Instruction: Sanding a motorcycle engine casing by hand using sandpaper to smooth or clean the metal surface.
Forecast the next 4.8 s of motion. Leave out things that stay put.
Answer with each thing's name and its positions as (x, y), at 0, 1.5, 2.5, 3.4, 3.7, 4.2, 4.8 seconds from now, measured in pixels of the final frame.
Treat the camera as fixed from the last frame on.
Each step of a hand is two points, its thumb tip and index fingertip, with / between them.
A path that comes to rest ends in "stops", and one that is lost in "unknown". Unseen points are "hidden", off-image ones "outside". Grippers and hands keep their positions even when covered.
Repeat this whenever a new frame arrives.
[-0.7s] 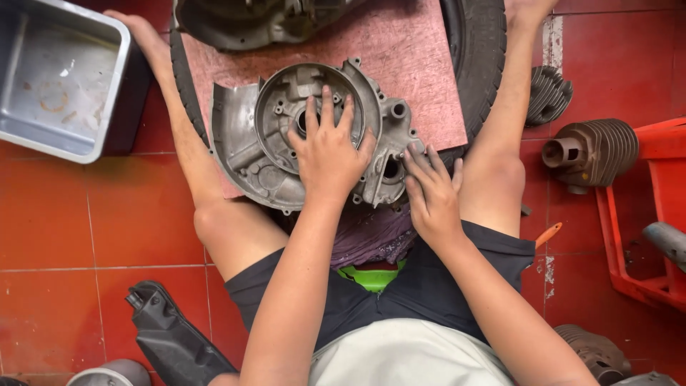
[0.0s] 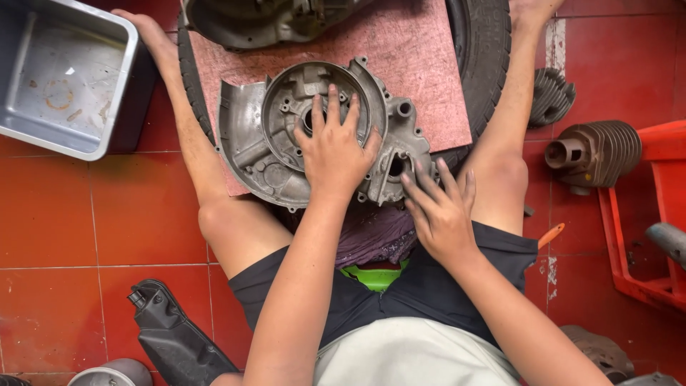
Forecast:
dark grey piece of sandpaper: (424, 180) (416, 195) (438, 169) (426, 150) (434, 168) (433, 161) (435, 189)
right hand: (406, 200)/(402, 175) (418, 204)/(403, 191) (437, 179)/(424, 166) (418, 178)/(410, 149) (428, 191)/(416, 171) (424, 182)/(413, 166) (450, 197)/(441, 178)

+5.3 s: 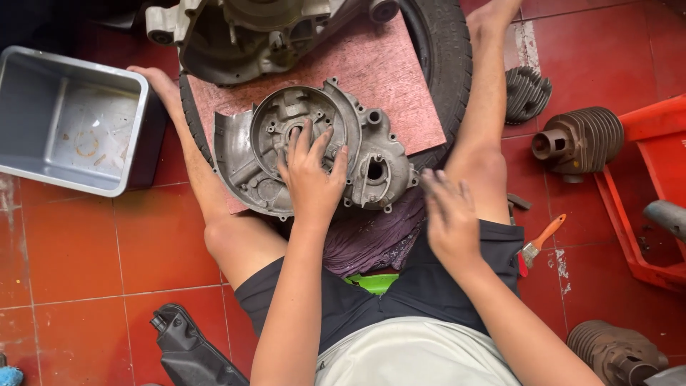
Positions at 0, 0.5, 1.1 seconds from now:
dark grey piece of sandpaper: (480, 217) (547, 246) (539, 292)
left hand: (346, 150)/(331, 131) (475, 170)/(477, 152) (592, 221)/(586, 237)
right hand: (431, 198)/(423, 177) (573, 245)/(566, 233) (545, 294)/(560, 295)

